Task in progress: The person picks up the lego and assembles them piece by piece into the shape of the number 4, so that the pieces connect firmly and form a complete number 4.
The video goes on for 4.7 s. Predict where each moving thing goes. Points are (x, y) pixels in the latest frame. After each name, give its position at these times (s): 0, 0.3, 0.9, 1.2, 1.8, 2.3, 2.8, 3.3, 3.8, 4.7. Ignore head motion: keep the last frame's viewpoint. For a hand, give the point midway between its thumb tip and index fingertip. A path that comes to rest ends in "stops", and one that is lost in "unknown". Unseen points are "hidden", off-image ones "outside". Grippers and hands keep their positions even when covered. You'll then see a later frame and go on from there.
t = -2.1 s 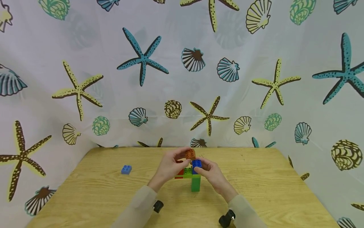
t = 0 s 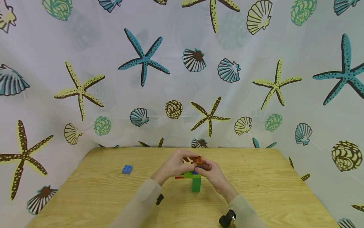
left hand: (188, 156) (188, 156) (188, 156) (185, 157) (172, 152) (160, 150) (146, 154) (135, 156) (129, 160) (128, 165)

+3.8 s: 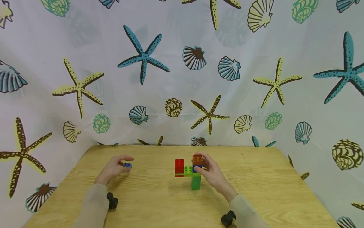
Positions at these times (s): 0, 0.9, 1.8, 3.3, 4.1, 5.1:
light blue lego brick: (128, 167) (128, 169) (141, 163) (170, 156) (179, 159) (179, 160)
left hand: (128, 158) (127, 163) (139, 155) (164, 151) (172, 154) (173, 155)

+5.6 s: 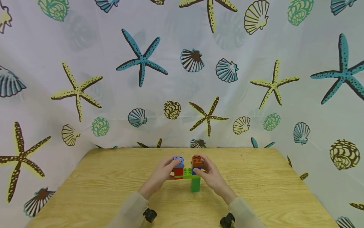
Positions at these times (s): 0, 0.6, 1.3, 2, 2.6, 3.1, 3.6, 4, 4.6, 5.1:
orange-brown lego brick: (197, 162) (197, 161) (197, 161) (197, 161) (196, 161) (196, 158) (193, 154) (192, 152) (192, 158) (193, 161)
light blue lego brick: (179, 162) (179, 162) (179, 162) (179, 162) (179, 162) (178, 159) (177, 154) (176, 153) (178, 158) (179, 162)
red, green and blue lego assembly: (189, 176) (190, 175) (190, 176) (190, 176) (190, 176) (189, 174) (187, 171) (187, 168) (187, 171) (188, 174)
left hand: (173, 153) (173, 153) (173, 157) (172, 159) (172, 159) (169, 157) (167, 154) (166, 152) (167, 156) (168, 160)

